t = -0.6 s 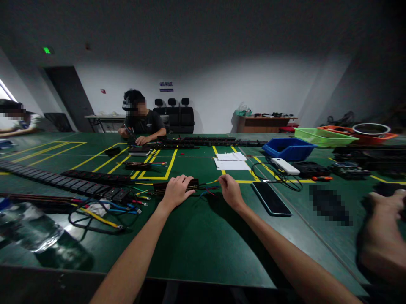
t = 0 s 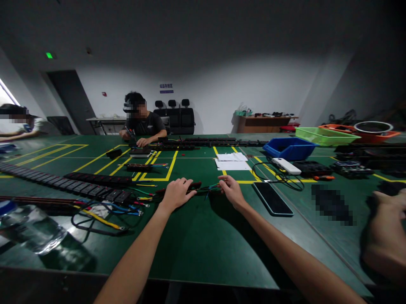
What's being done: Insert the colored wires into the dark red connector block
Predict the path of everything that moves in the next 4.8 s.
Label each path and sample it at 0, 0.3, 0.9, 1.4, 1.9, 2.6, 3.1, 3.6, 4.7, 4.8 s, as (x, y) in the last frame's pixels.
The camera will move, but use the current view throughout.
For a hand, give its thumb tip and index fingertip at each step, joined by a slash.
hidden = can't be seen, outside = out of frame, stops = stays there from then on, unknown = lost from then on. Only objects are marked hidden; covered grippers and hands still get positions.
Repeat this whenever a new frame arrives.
right hand: (219, 181)/(218, 178) (221, 180)/(220, 179) (222, 186)/(219, 187) (220, 189)/(218, 190) (219, 187)/(217, 189) (219, 184)/(223, 191) (219, 182)/(222, 188) (217, 180)/(216, 184) (220, 185)/(215, 179) (220, 185)/(215, 178)

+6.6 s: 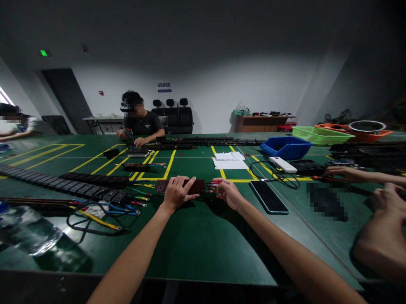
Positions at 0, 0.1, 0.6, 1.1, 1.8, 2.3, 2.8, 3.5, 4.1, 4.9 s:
right hand: (216, 187)/(213, 180) (216, 187)/(214, 181) (217, 180)/(215, 179) (212, 183)/(211, 183) (210, 183)/(209, 185) (210, 183)/(209, 185) (210, 183)/(208, 189) (213, 180)/(208, 191) (214, 180)/(210, 193) (217, 179)/(217, 187)

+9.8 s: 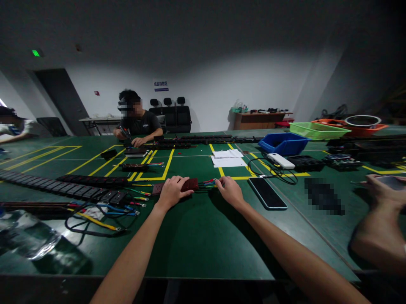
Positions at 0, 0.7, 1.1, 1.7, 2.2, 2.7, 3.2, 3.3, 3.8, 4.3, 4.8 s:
right hand: (217, 180)/(219, 186) (217, 178)/(218, 183) (216, 176)/(213, 181) (215, 177)/(212, 180) (215, 177)/(214, 179) stops

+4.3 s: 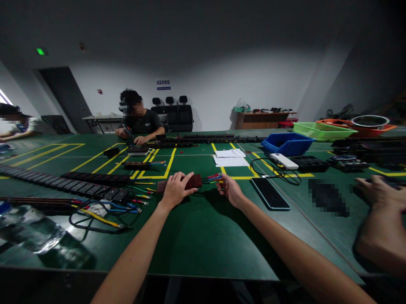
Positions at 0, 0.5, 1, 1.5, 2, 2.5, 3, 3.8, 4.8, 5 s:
left hand: (197, 189)/(192, 173) (197, 189)/(192, 173) (198, 189)/(193, 173) (197, 189)/(192, 174) (198, 190)/(193, 174) (197, 192)/(193, 179) (198, 192)/(193, 180) (198, 189)/(190, 175) (196, 193)/(191, 180) (196, 194)/(192, 181)
right hand: (220, 173)/(218, 179) (220, 173)/(217, 179) (219, 174)/(217, 181) (217, 175)/(216, 181) (216, 176)/(217, 182) (216, 177)/(217, 181) (216, 177)/(217, 181) (218, 180)/(211, 178) (214, 178)/(214, 182) (212, 180)/(213, 182)

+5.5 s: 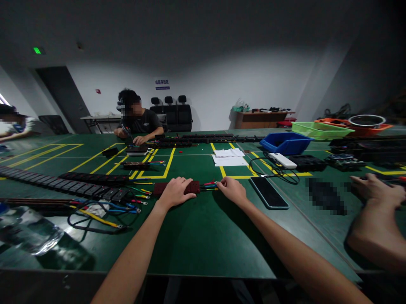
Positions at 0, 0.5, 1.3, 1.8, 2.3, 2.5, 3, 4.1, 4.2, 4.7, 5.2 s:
right hand: (218, 183)/(221, 186) (218, 185)/(221, 188) (221, 176)/(221, 187) (220, 176)/(218, 184) (221, 175)/(219, 182) (223, 174)/(220, 180) (221, 178)/(220, 184) (223, 175)/(220, 178) stops

